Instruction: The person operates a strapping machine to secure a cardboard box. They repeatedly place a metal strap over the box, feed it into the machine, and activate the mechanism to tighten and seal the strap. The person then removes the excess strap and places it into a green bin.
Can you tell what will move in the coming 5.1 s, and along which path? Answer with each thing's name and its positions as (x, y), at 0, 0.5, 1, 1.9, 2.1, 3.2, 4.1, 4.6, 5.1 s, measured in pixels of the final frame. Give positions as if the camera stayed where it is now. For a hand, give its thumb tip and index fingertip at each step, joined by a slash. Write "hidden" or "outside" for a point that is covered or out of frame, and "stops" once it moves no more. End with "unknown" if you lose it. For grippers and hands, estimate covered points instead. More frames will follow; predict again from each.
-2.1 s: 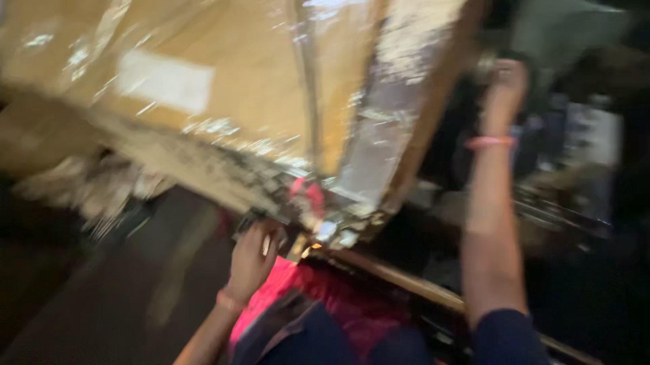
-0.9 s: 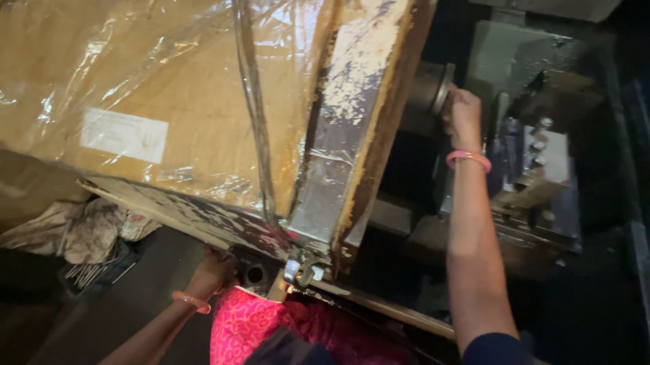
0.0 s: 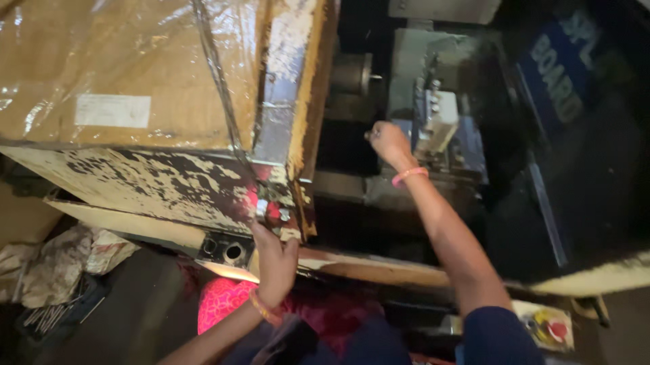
sliding machine door with plastic-wrapped cardboard cover: (112, 66) (246, 115) (363, 140) (389, 123) stops
small steel pin: (370, 135) (501, 297) (522, 333) hidden hidden hidden hidden hidden hidden
left hand: (292, 238)/(263, 215) (376, 287)/(345, 245) (503, 336)/(500, 272) outside outside (334, 139)/(308, 84) (334, 144)/(326, 95) (334, 146)/(321, 93) (332, 144)/(321, 95)
right hand: (366, 132)/(373, 134) (498, 303)/(499, 301) (512, 358)/(500, 333) outside outside (462, 162)/(508, 105) (459, 160)/(503, 105) (460, 159)/(492, 105) (460, 161)/(494, 107)

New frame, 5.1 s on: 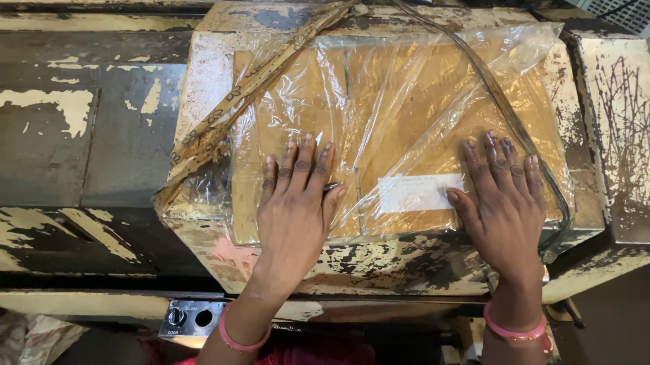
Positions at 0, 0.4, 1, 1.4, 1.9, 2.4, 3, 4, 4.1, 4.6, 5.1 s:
sliding machine door with plastic-wrapped cardboard cover: (378, 152) (378, 152) (378, 152) (378, 152) (378, 152) (378, 152) (378, 152) (378, 152) (378, 152) (378, 152) (352, 146)
small steel pin: (331, 187) (331, 184) (332, 183) (333, 183) (331, 183) (328, 183) hidden (332, 193) (352, 201) (502, 267) outside
left hand: (342, 186)/(327, 146) (338, 184)/(328, 148) (336, 185)/(334, 152) (335, 185)/(335, 153) (329, 191)/(330, 167) (325, 193)/(325, 162) (319, 197)/(322, 165) (319, 215)/(331, 183) (341, 217)/(351, 193) (513, 282)/(509, 263) (534, 282)/(535, 281)
right hand: (451, 189)/(468, 142) (452, 189)/(469, 142) (451, 188)/(468, 142) (453, 188)/(471, 143) (452, 189)/(471, 142) (452, 187)/(469, 142) (451, 189)/(472, 143) (460, 205)/(488, 160) (458, 220)/(491, 175) (490, 283)/(498, 262) outside

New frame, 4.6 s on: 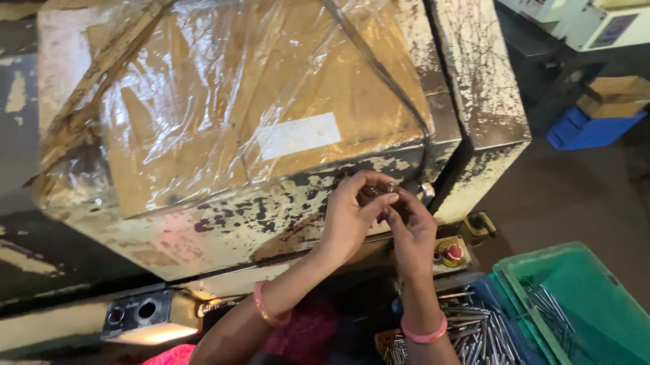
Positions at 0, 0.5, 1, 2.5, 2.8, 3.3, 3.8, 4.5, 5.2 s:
sliding machine door with plastic-wrapped cardboard cover: (256, 109) (255, 114) (201, 119) outside stops
small steel pin: hidden hidden hidden (253, 97) (262, 108) hidden hidden hidden hidden
small steel pin: (390, 190) (526, 212) (479, 205) (280, 103) (253, 100) hidden hidden hidden (240, 104)
black rotary switch knob: (116, 315) (116, 315) (116, 315) (116, 315) (116, 315) (116, 315) (110, 329) (120, 334) (94, 344)
left hand: (391, 197)/(389, 183) (432, 202)/(437, 202) (401, 190)/(398, 210) (194, 273)/(207, 287) (190, 276)/(205, 288) (198, 276)/(213, 282) (122, 315)/(120, 321) (124, 317)/(116, 319) (176, 296)/(168, 280)
right hand: (389, 207)/(393, 188) (519, 208)/(506, 197) (484, 199)/(470, 200) (272, 77)/(268, 78) (261, 84)/(250, 90) (253, 89)/(257, 98) unknown

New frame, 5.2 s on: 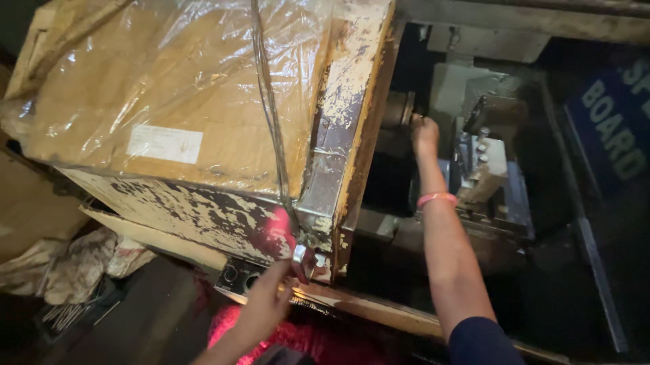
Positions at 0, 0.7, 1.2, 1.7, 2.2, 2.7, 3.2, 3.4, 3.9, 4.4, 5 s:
sliding machine door with plastic-wrapped cardboard cover: (162, 106) (196, 127) (385, 186) (463, 221) (449, 217) stops
small steel pin: hidden (468, 250) (607, 360) outside hidden hidden hidden hidden hidden hidden hidden
small steel pin: hidden hidden hidden hidden hidden hidden outside outside outside (368, 213) hidden
left hand: (290, 283)/(288, 264) (378, 321)/(345, 273) outside/(513, 340) outside/(599, 364) outside outside outside outside outside (359, 236)/(370, 212) (337, 178)/(336, 127)
right hand: (412, 106)/(409, 121) (467, 244)/(448, 222) (607, 359)/(587, 335) outside outside outside outside outside outside (649, 334)/(649, 293) (540, 208)/(601, 147)

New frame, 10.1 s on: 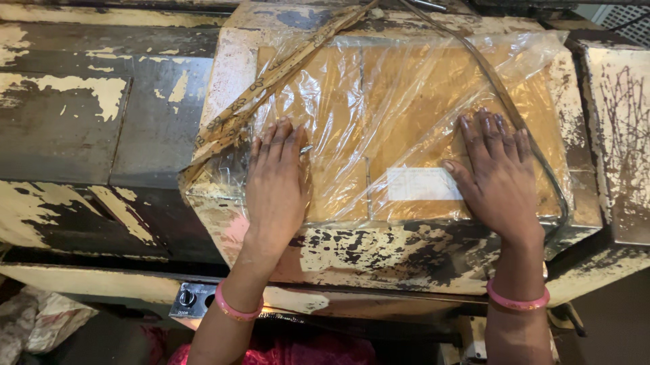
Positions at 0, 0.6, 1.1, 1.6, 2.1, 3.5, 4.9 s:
sliding machine door with plastic-wrapped cardboard cover: (386, 144) (386, 144) (386, 144) (386, 144) (386, 144) (216, 131) (112, 137)
small steel pin: (306, 149) (304, 148) (300, 151) (307, 166) (452, 256) (485, 251) (373, 124)
left hand: (300, 168)/(296, 127) (303, 162)/(297, 127) (300, 167)/(296, 129) (307, 173)/(304, 143) (441, 258)/(469, 234) (393, 268)/(389, 269) (290, 287)/(293, 281)
right hand: (447, 162)/(467, 115) (445, 161)/(467, 114) (447, 163)/(469, 118) (453, 188)/(479, 148) (453, 264)/(466, 237) (498, 251)/(486, 244) (386, 114)/(376, 115)

